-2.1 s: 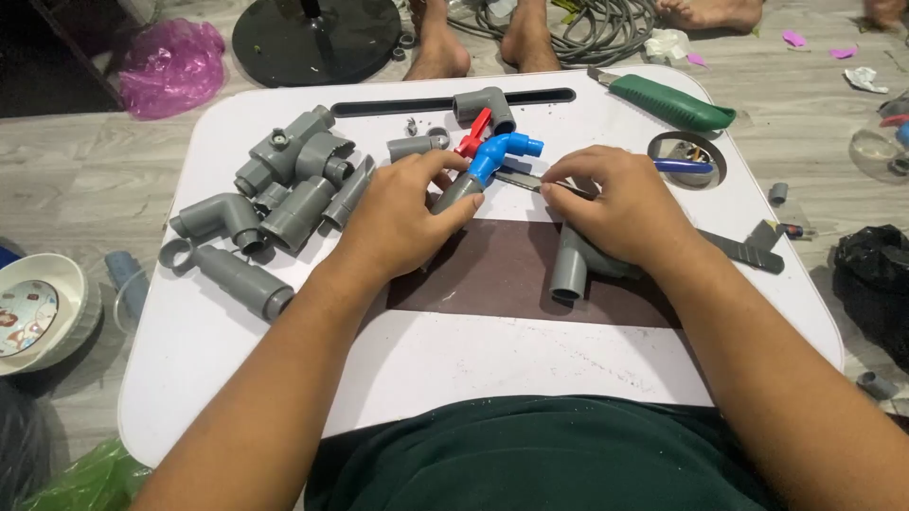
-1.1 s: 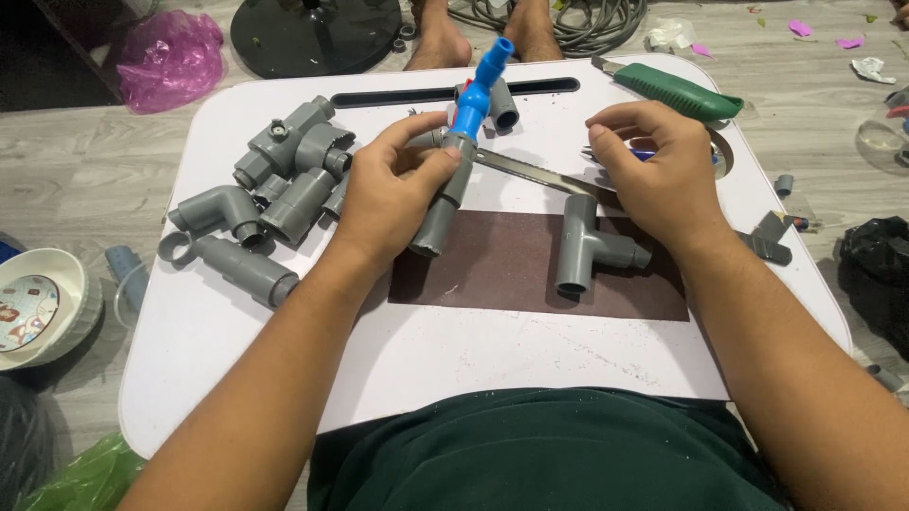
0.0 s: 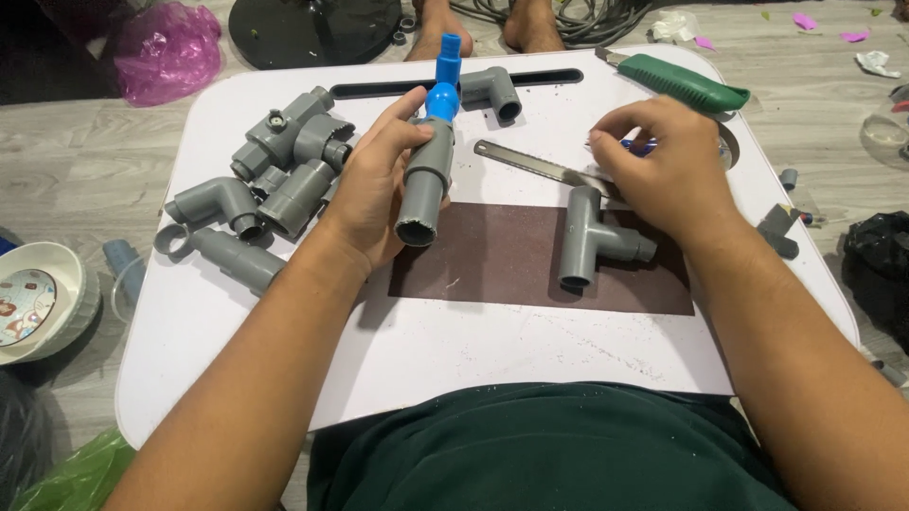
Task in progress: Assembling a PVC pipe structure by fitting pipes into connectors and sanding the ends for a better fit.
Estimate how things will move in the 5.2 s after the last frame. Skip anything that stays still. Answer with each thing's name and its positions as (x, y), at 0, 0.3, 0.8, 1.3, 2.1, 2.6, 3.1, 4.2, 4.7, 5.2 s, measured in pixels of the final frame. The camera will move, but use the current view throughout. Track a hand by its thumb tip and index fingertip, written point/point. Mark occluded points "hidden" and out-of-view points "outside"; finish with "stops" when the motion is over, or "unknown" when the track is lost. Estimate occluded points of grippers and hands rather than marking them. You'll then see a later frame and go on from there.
blue tap with red handle on gray pipe: (433, 142) (429, 140) (431, 142) (441, 153) (449, 171) (451, 171) (459, 173) (461, 173) (475, 188) (469, 193)
gray PVC tee connector: (592, 238) (592, 238) (584, 226) (558, 196) (552, 201) (548, 195) (545, 222) (545, 201) (562, 193) (553, 212)
brown sandpaper sheet: (540, 257) (540, 257) (532, 247) (531, 250) (524, 248) (522, 259) (525, 253) (527, 265) (536, 246) (537, 236)
left hand: (427, 130)/(430, 88) (420, 127)/(428, 87) (423, 132)/(430, 89) (438, 147)/(444, 102) (450, 158)/(456, 122) (461, 164)/(455, 121) (468, 169)/(463, 127) (477, 175)/(471, 128) (495, 209)/(508, 192) (490, 240)/(504, 202)
right hand: (598, 137)/(593, 140) (564, 173)/(590, 184) (564, 175)/(604, 181) (547, 228)/(542, 165) (546, 235)/(525, 191) (541, 237)/(525, 175) (539, 247)/(526, 190) (535, 246)/(523, 194) (558, 230)/(542, 194) (552, 246)/(538, 218)

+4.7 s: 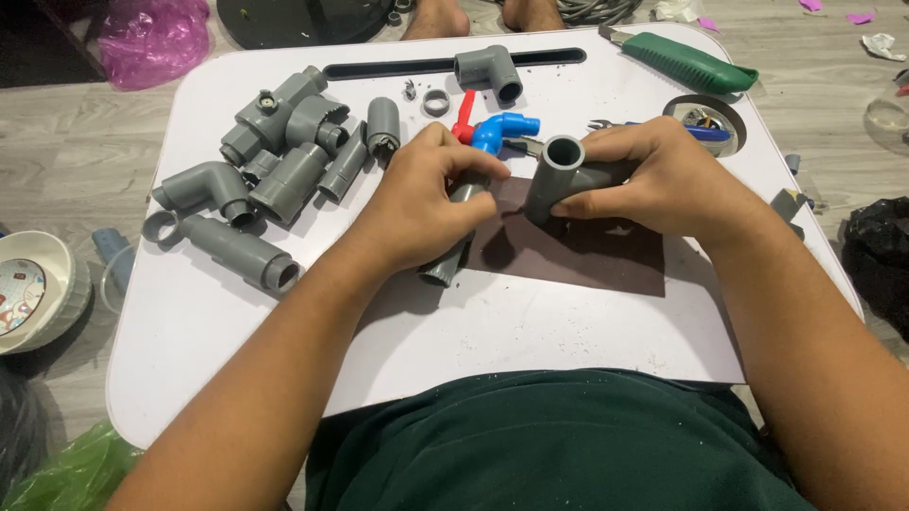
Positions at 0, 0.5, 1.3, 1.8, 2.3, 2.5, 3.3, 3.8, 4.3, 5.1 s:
gray PVC tee connector: (565, 177) (556, 197) (554, 201) (565, 173) (561, 182) (560, 173) (568, 165) (559, 199) (565, 165) (564, 191)
left hand: (495, 194)/(509, 177) (490, 226)/(504, 187) (482, 227)/(503, 184) (478, 228)/(495, 183) stops
right hand: (560, 216)/(544, 179) (554, 233)/(540, 204) (554, 244)/(541, 219) (552, 216)/(544, 166) (542, 222)/(537, 182) (542, 213)/(539, 170) (546, 202)/(546, 165) (529, 238)/(524, 192) (545, 203)/(543, 168) (534, 239)/(529, 195)

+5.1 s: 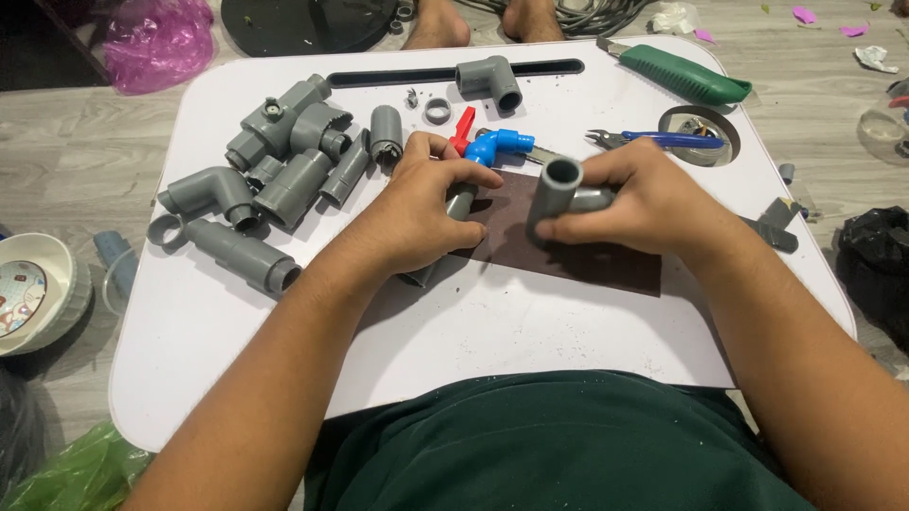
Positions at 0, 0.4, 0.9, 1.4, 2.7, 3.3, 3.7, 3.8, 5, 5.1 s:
gray PVC tee connector: (562, 197) (560, 199) (568, 186) (562, 179) (569, 173) (570, 171) (572, 177) (567, 193) (566, 188) (567, 172)
right hand: (533, 244)/(528, 201) (530, 241)/(526, 201) (545, 232)/(545, 190) (542, 220)/(543, 184) (548, 209)/(550, 177) (549, 209)/(551, 173) (551, 225)/(550, 186) (548, 239)/(547, 195) (547, 226)/(548, 192) (545, 208)/(547, 176)

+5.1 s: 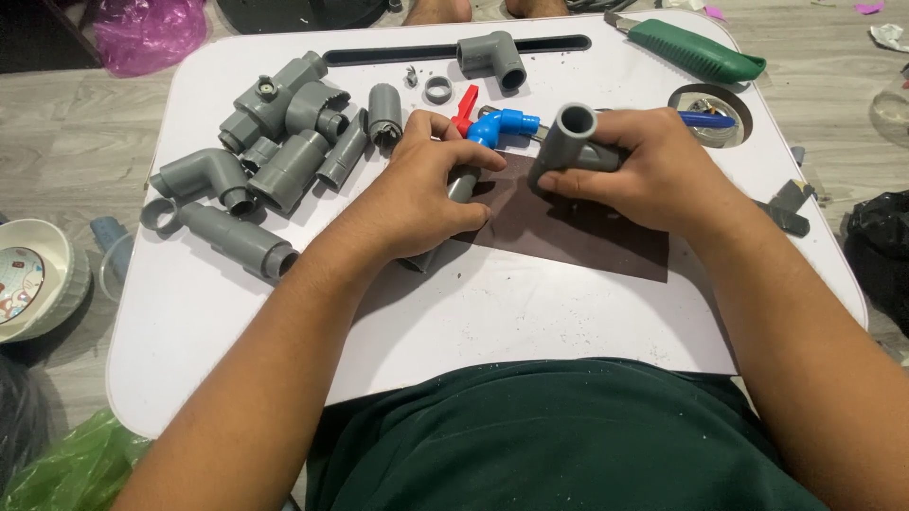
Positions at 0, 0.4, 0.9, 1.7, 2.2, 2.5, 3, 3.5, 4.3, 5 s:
gray PVC tee connector: (572, 152) (576, 171) (574, 159) (586, 143) (588, 157) (587, 158) (586, 160) (584, 149) (581, 152) (586, 157)
right hand: (549, 190)/(551, 156) (551, 215)/(553, 174) (555, 205)/(555, 164) (563, 183)/(566, 146) (567, 195)/(570, 173) (562, 195)/(572, 181) (563, 199)/(568, 179) (559, 180)/(569, 168) (554, 187)/(567, 173) (562, 196)/(568, 173)

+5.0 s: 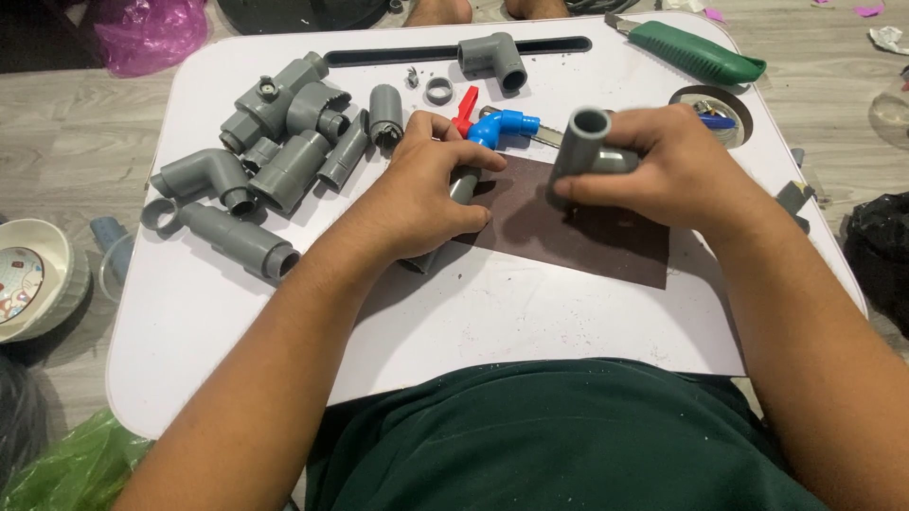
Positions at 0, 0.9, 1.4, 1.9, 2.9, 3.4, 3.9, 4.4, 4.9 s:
gray PVC tee connector: (587, 159) (583, 155) (617, 190) (635, 162) (620, 178) (626, 163) (622, 173) (628, 169) (618, 165)
right hand: (563, 198)/(569, 175) (558, 189)/(568, 171) (604, 231)/(595, 214) (609, 198)/(612, 174) (593, 217)/(606, 202) (601, 194)/(617, 167) (597, 212)/(608, 189) (604, 205)/(607, 178) (593, 199)/(601, 177)

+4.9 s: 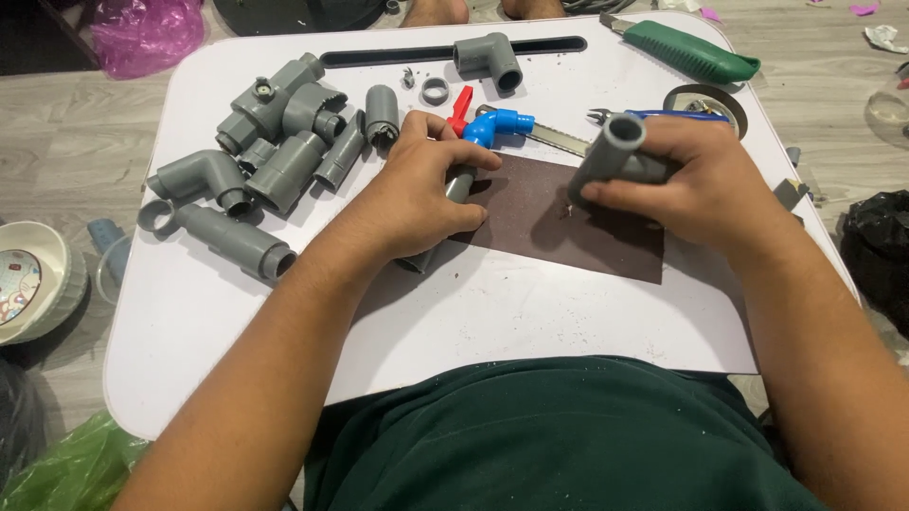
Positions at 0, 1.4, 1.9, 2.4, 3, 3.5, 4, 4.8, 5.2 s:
gray PVC tee connector: (614, 163) (622, 166) (616, 159) (621, 171) (622, 162) (623, 168) (629, 174) (622, 159) (627, 174)
right hand: (589, 198)/(597, 176) (598, 200)/(606, 174) (590, 191)/(601, 172) (597, 208)/(601, 183) (596, 193)/(610, 174) (598, 204)/(618, 186) (607, 211)/(605, 181) (596, 191)/(601, 167) (602, 208)/(611, 179)

